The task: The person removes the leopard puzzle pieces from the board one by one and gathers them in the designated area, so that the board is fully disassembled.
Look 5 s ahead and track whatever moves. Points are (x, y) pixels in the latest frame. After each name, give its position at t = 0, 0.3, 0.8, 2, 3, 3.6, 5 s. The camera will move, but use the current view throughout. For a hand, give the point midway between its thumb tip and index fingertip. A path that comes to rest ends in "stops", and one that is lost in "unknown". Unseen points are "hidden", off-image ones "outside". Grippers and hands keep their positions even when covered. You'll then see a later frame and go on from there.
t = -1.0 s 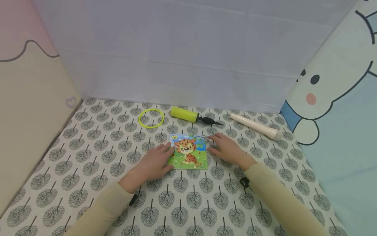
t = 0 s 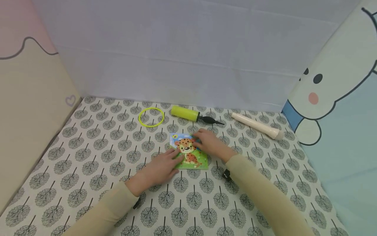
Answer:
puzzle piece with sky, yellow bee and leopard ear: (177, 140) (177, 140) (177, 140) (175, 140) (176, 140) (180, 138) (212, 140)
right hand: (190, 140) (185, 139) (177, 139) (174, 139) (175, 136) (177, 133) (210, 135)

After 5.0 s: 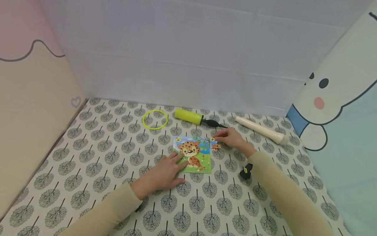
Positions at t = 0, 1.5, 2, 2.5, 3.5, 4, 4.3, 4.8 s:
right hand: (213, 138) (199, 138) (190, 141) (186, 141) stops

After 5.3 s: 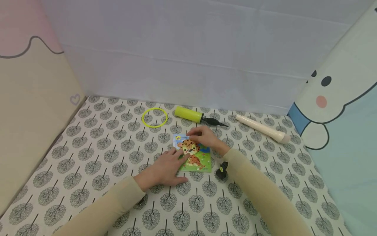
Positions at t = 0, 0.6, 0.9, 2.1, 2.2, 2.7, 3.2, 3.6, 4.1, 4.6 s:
puzzle piece with spotted leopard forehead: (190, 143) (190, 143) (192, 142) (224, 141) (227, 141) stops
right hand: (187, 136) (188, 137) (189, 135) (222, 135) (224, 136) (224, 138) (223, 138) (223, 138) (223, 139) (217, 137)

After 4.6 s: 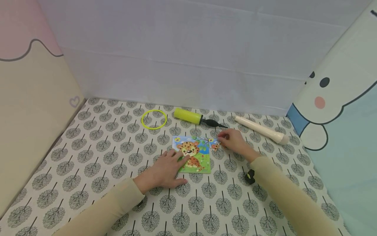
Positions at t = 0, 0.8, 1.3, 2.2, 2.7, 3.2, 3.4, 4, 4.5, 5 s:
right hand: (216, 138) (195, 142) stops

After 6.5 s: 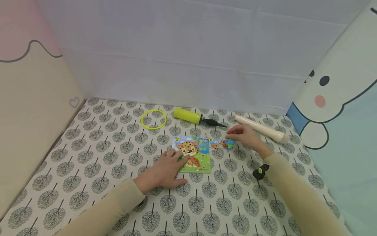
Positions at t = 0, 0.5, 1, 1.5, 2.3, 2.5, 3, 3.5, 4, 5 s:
puzzle piece with blue sky and green leaves: (231, 143) (243, 146) stops
right hand: (226, 135) (237, 138) (237, 137) (237, 137) (237, 137) (237, 137) (229, 134) (201, 139) (186, 145) (182, 150)

